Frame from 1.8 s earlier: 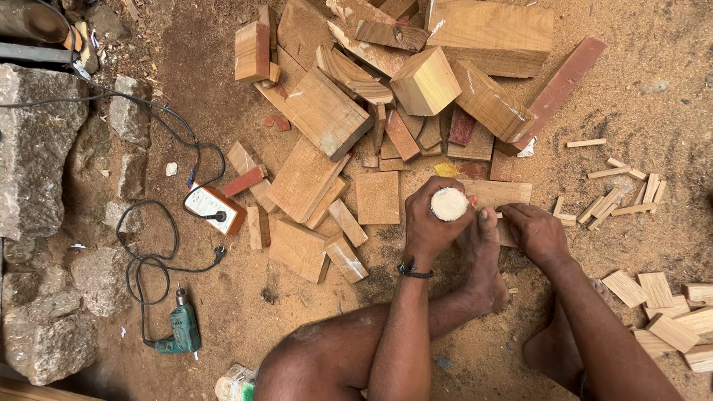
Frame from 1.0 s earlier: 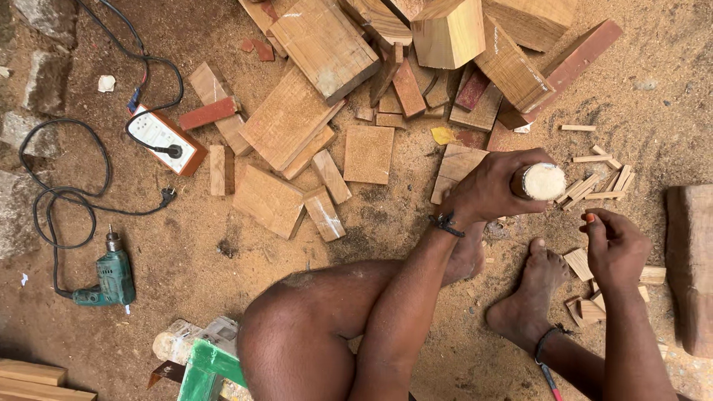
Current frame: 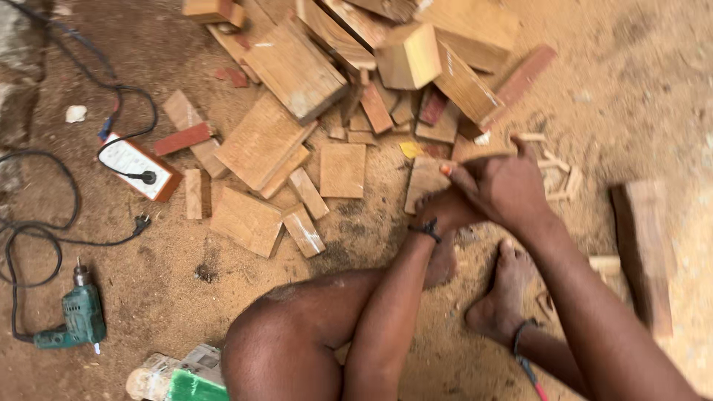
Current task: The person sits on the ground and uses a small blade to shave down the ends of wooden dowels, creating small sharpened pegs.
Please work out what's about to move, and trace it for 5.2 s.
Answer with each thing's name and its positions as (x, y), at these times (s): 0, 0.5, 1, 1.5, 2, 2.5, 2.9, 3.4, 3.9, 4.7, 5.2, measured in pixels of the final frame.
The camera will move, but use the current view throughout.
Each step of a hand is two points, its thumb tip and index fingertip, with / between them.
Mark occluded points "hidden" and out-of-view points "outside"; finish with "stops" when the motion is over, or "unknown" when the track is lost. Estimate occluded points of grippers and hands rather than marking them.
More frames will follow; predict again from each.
wooden-handled chisel: (443, 175) (393, 158) (401, 177) (405, 178) (432, 204) (439, 213) (450, 218) (456, 208) (433, 194) (435, 204) (451, 201)
bunch of thin wooden sticks: (559, 176) (559, 176) (559, 176) (559, 176) (532, 192) (554, 180) (575, 172) stops
small flat wooden block: (545, 263) (545, 263) (545, 263) (545, 263) (545, 263) (545, 263) (545, 263) (542, 271) (538, 214) (455, 201) hidden
left hand: (487, 202)/(486, 179) (424, 157)/(409, 151) (425, 170)/(412, 163) (433, 170)/(421, 164) (450, 189)/(436, 181) (466, 194)/(452, 188) (472, 198)/(459, 192) (479, 192)/(466, 181) (454, 183)/(439, 175) (457, 191)/(442, 181) (472, 192)/(457, 179)
right hand: (453, 172)/(477, 182) (472, 199)/(473, 185) (473, 202)/(473, 211) (504, 216)/(496, 218) (529, 165)/(547, 148) (496, 209)/(506, 187) (524, 214)/(520, 188) (540, 274)/(551, 258) (531, 229)/(535, 224) (459, 215)/(452, 199) (458, 212)/(456, 200)

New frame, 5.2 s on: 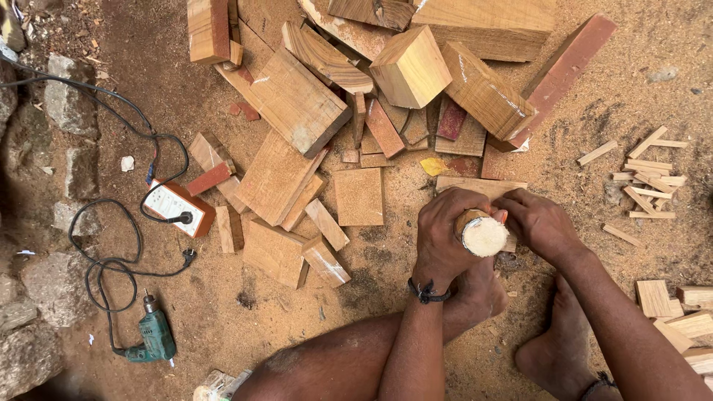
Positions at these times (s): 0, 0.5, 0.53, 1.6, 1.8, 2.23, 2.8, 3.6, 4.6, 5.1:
wooden-handled chisel: (479, 231) (555, 218) (562, 218) (546, 182) (530, 144) (552, 175) hidden hidden (517, 183) (556, 212)
left hand: (506, 217)/(485, 204) (574, 244)/(566, 199) (576, 245)/(571, 198) (564, 195)/(560, 146) (566, 181)/(554, 133) (571, 202)/(571, 152) (566, 207)/(559, 169) (563, 225)/(566, 185) (548, 200)/(535, 163) (573, 238)/(560, 180)
right hand: (505, 221)/(502, 206) (642, 260)/(644, 250) (643, 261)/(643, 251) (665, 216)/(666, 209) (676, 200)/(680, 195) (550, 272)/(535, 288) (486, 161)/(549, 176) (524, 175)/(539, 181) (607, 245)/(621, 225) (652, 219)/(674, 220)

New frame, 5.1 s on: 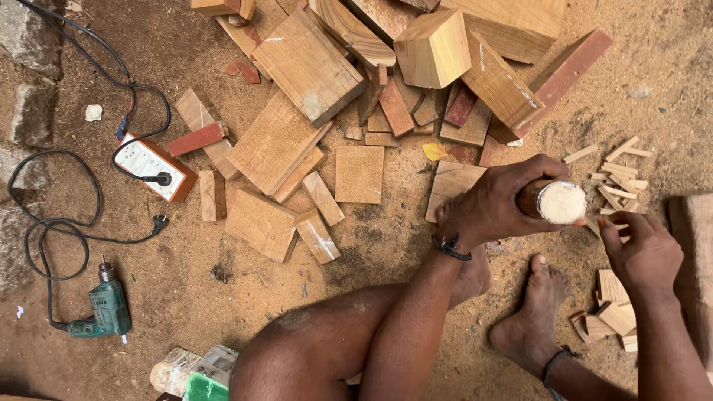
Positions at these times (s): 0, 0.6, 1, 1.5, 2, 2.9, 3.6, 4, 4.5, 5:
wooden-handled chisel: (549, 200) (568, 220) (498, 127) (557, 206) (558, 166) (526, 192) (498, 180) (443, 163) (446, 173) (454, 173)
left hand: (561, 225)/(558, 171) (567, 223)/(567, 178) (541, 162)/(520, 127) (561, 213)/(567, 179) (561, 197)/(558, 140) (536, 212)/(535, 181) (523, 197)/(512, 171) (484, 157)/(467, 148) (481, 162)/(465, 153) (489, 166)/(473, 155)
right hand: (607, 223)/(623, 225) (653, 233)/(656, 234) (628, 233)/(633, 234) (644, 234)/(647, 231) (660, 215)/(667, 211) (540, 157)/(548, 159) (575, 222)/(587, 221) (570, 214)/(584, 205) (476, 210)/(472, 197) (477, 211)/(481, 202)

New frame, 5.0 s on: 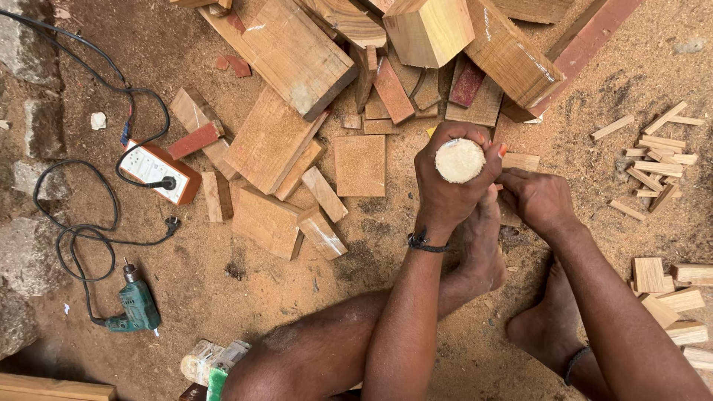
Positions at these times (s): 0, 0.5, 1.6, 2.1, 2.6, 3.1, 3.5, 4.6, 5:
wooden-handled chisel: (460, 160) (503, 181) (562, 216) (549, 164) (526, 166) (504, 167) (384, 164) (423, 189) (441, 196)
left hand: (500, 150)/(480, 139) (544, 181)/(522, 163) (567, 225)/(568, 183) (562, 179)/(555, 134) (540, 203)/(540, 168) (522, 178)/(508, 154) (438, 153)/(417, 148) (453, 178)/(434, 169) (470, 192)/(451, 174)
right hand: (495, 192)/(499, 182) (556, 190)/(560, 182) (637, 204)/(635, 202) (687, 132)/(686, 113) (452, 161)/(505, 176) (591, 168)/(592, 159) (476, 182)/(471, 164) (475, 179)/(492, 177) (478, 183)/(491, 187)

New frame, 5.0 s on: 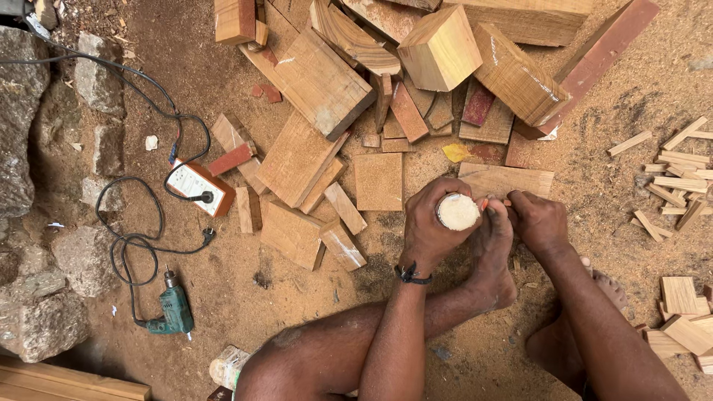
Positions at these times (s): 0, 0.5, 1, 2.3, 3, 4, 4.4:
wooden-handled chisel: (457, 212) (472, 215) (477, 219) (470, 214) (523, 210) (554, 200) (557, 195)
left hand: (485, 208)/(466, 191) (494, 217)/(477, 197) (502, 216)/(485, 196) (492, 211)/(475, 195) (556, 205)/(535, 189) (579, 232)/(577, 185) (576, 220)/(575, 175)
right hand: (499, 201)/(513, 205) (499, 207)/(512, 201) (512, 215)/(514, 188) (503, 203)/(509, 193) (604, 220)/(604, 216) (672, 189)/(664, 188) (612, 140)/(597, 140)

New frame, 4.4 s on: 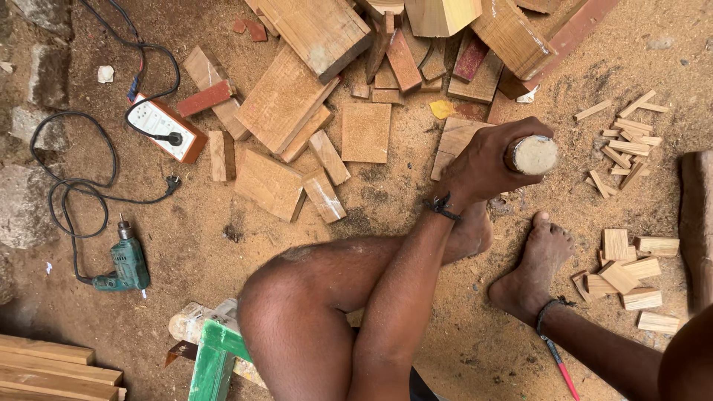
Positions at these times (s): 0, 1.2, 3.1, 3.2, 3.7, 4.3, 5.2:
wooden-handled chisel: (529, 155) (505, 180) (345, 207) (346, 211) (348, 235) (352, 271) (391, 316)
left hand: (543, 179)/(547, 136) (517, 190)/(524, 161) (411, 186)/(400, 168) (462, 151)/(456, 138) (468, 160)/(460, 140) (392, 262)/(370, 248) (443, 312)/(408, 297)
right hand: (596, 87)/(578, 94) (611, 127)/(580, 108) (559, 190)/(572, 163) (560, 187)/(569, 155) (550, 182)/(570, 162) (495, 178)/(504, 157) (634, 152)/(650, 156)

